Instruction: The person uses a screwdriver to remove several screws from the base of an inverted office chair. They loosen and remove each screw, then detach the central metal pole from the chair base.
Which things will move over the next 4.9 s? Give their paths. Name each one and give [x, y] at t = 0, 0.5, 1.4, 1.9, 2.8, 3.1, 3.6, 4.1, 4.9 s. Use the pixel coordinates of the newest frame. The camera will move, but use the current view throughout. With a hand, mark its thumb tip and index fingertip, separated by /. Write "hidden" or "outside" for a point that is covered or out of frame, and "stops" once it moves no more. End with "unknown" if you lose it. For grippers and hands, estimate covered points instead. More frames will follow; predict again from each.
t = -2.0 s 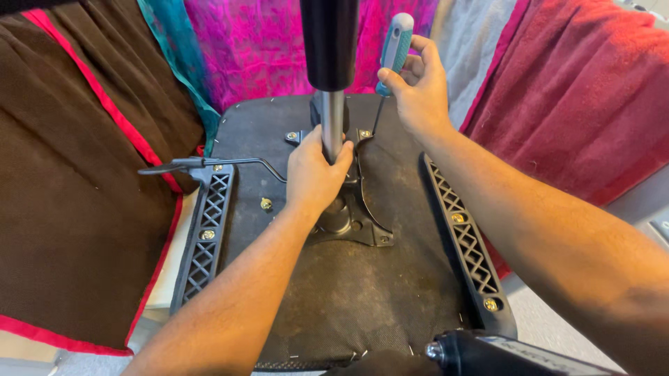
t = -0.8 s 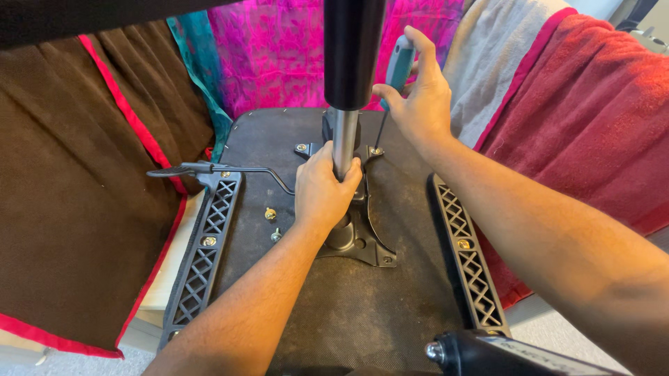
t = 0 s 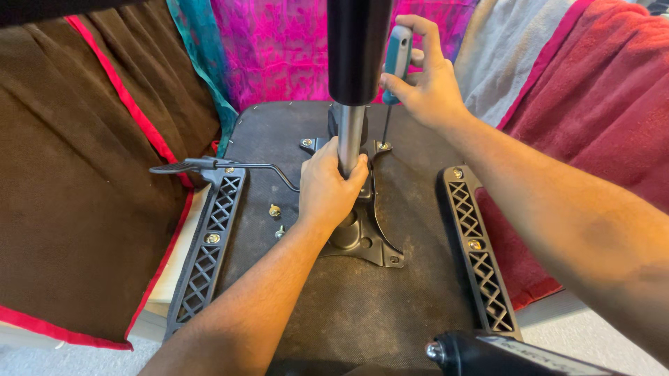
teal and grey screwdriver: [394, 81] [394, 81] [398, 82] [400, 81] [338, 73] [316, 70] [289, 79] [291, 78] [299, 77]
left hand: [365, 156]/[350, 153] [365, 154]/[350, 151] [365, 155]/[348, 158] [364, 155]/[349, 155] [331, 97]/[312, 67] [323, 83]/[309, 57] [300, 86]/[283, 67] [301, 83]/[287, 64] [313, 89]/[301, 81]
right hand: [385, 78]/[407, 21] [387, 79]/[406, 26] [393, 55]/[401, 16] [390, 65]/[413, 27] [343, 45]/[356, 25] [314, 54]/[324, 40] [390, 142]/[398, 131] [387, 144]/[391, 137] [389, 145]/[391, 141]

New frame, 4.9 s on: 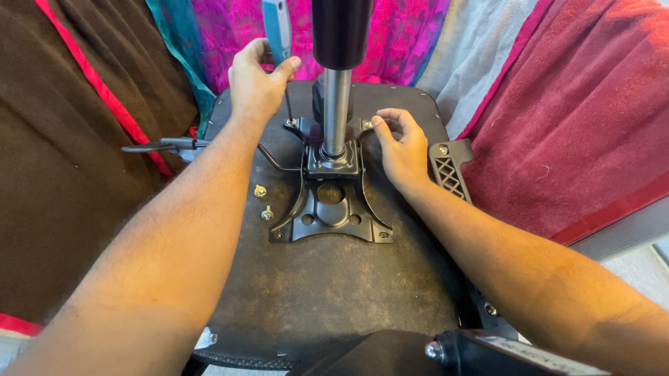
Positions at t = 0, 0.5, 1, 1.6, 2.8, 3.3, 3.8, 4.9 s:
teal and grey screwdriver: [281, 50] [256, 57] [277, 56] [274, 57] [233, 49] [317, 248] [351, 276] [356, 283]
left hand: [297, 62]/[284, 54] [281, 55]/[262, 57] [297, 64]/[276, 52] [296, 66]/[274, 65] [259, 40]/[239, 43] [317, 272]/[315, 238] [347, 298]/[344, 260] [354, 302]/[350, 272]
right hand: [377, 121]/[379, 117] [378, 122]/[379, 119] [368, 128]/[372, 121] [365, 130]/[371, 122] [375, 127]/[378, 120] [381, 130]/[384, 123] [368, 120]/[375, 119] [370, 117]/[381, 114]

